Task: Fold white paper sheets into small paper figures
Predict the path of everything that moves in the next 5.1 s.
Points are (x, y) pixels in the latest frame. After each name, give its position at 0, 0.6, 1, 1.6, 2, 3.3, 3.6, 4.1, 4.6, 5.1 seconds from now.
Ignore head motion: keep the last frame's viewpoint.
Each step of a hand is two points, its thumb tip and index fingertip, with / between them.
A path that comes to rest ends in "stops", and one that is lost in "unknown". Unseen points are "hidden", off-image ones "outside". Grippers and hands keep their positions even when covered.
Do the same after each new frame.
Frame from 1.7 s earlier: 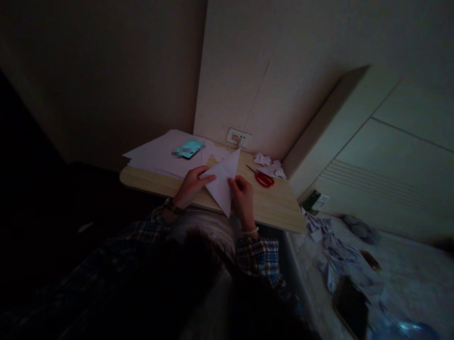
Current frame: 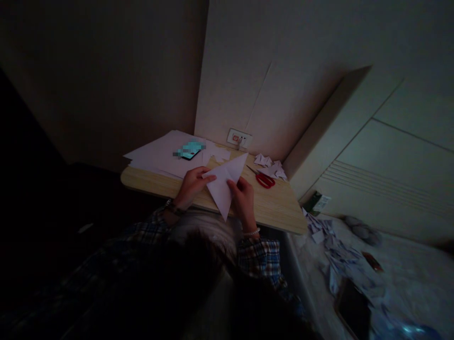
left hand: (221, 176)/(214, 175) (216, 174)/(214, 175) (221, 178)/(218, 180) (217, 175)/(215, 177) (216, 177)/(213, 179) (213, 171)/(210, 174) (218, 175)/(213, 174) (212, 173)/(214, 176) (213, 176)/(214, 177) (216, 174)/(212, 176)
right hand: (228, 180)/(226, 181) (232, 179)/(230, 184) (228, 181)/(227, 184) (238, 179)/(236, 183) (232, 172)/(230, 166) (237, 173)/(236, 174) (227, 178)/(225, 178) (231, 179)/(229, 183) (229, 180)/(227, 183) (229, 182)/(227, 186)

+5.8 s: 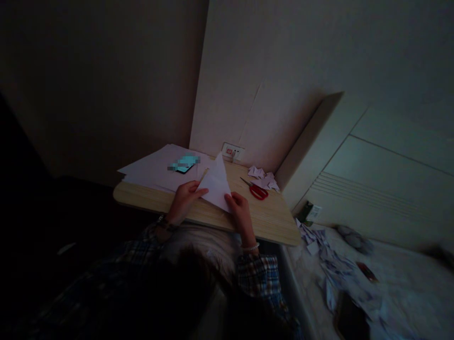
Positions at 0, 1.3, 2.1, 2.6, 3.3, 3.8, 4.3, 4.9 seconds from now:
left hand: (211, 191)/(207, 188) (218, 198)/(215, 194) (219, 199)/(214, 196) (216, 195)/(210, 193) (217, 199)/(211, 196) (219, 198)/(213, 194) (218, 201)/(213, 197) (216, 196)/(211, 194)
right hand: (225, 194)/(224, 201) (215, 196)/(217, 198) (219, 193)/(223, 201) (225, 193)/(228, 195) (251, 186)/(250, 189) (220, 192)/(224, 198) (244, 188)/(244, 193) (237, 190)/(238, 191)

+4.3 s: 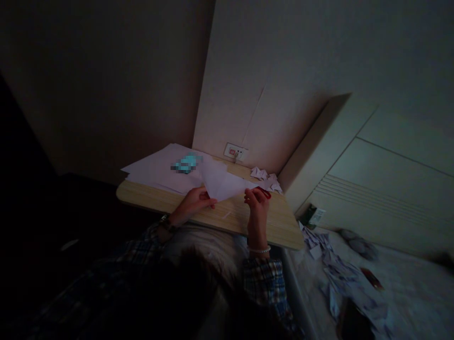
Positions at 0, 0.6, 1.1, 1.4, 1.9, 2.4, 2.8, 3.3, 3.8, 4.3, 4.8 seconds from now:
left hand: (221, 202)/(215, 198) (219, 197)/(214, 194) (221, 194)/(215, 195) (221, 197)/(215, 198) (216, 188)/(208, 190) (194, 174)/(185, 179) (219, 195)/(215, 189) (221, 199)/(216, 198) (221, 199)/(216, 196) stops
right hand: (247, 189)/(248, 194) (240, 192)/(241, 193) (217, 196)/(219, 200) (213, 198)/(216, 203) (215, 200)/(218, 206) (216, 202)/(220, 208) (218, 199)/(221, 206) (216, 198)/(218, 204) (216, 198)/(219, 204) (218, 197)/(221, 205) (222, 195)/(223, 202)

